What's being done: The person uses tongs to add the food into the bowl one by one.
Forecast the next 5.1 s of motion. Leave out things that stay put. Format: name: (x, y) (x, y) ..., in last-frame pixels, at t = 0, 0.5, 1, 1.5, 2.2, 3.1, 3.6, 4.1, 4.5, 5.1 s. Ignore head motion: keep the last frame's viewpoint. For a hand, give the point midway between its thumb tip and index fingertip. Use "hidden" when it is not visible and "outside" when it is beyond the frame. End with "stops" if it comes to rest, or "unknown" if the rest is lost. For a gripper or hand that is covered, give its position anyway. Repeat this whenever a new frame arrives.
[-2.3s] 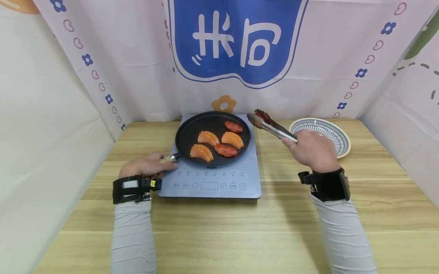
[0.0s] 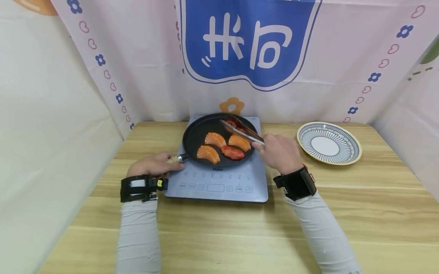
metal tongs: (244, 132) (241, 134) (240, 135) (241, 137) (242, 136) (265, 133) (286, 126) (302, 127) (315, 129) (323, 136)
right hand: (254, 147) (249, 148) (248, 149) (247, 151) (251, 150) (272, 151) (292, 147) (308, 145) (319, 145) (329, 155)

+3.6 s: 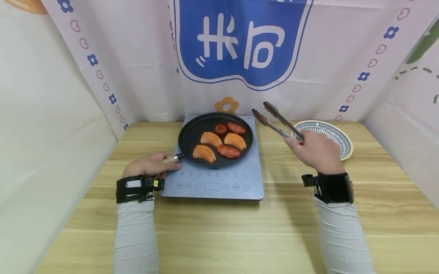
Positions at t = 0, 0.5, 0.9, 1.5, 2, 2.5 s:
metal tongs: (280, 125) (296, 125) (308, 127) (316, 134) (319, 137) (319, 138)
right hand: (286, 145) (302, 143) (312, 143) (322, 152) (325, 154) (325, 155)

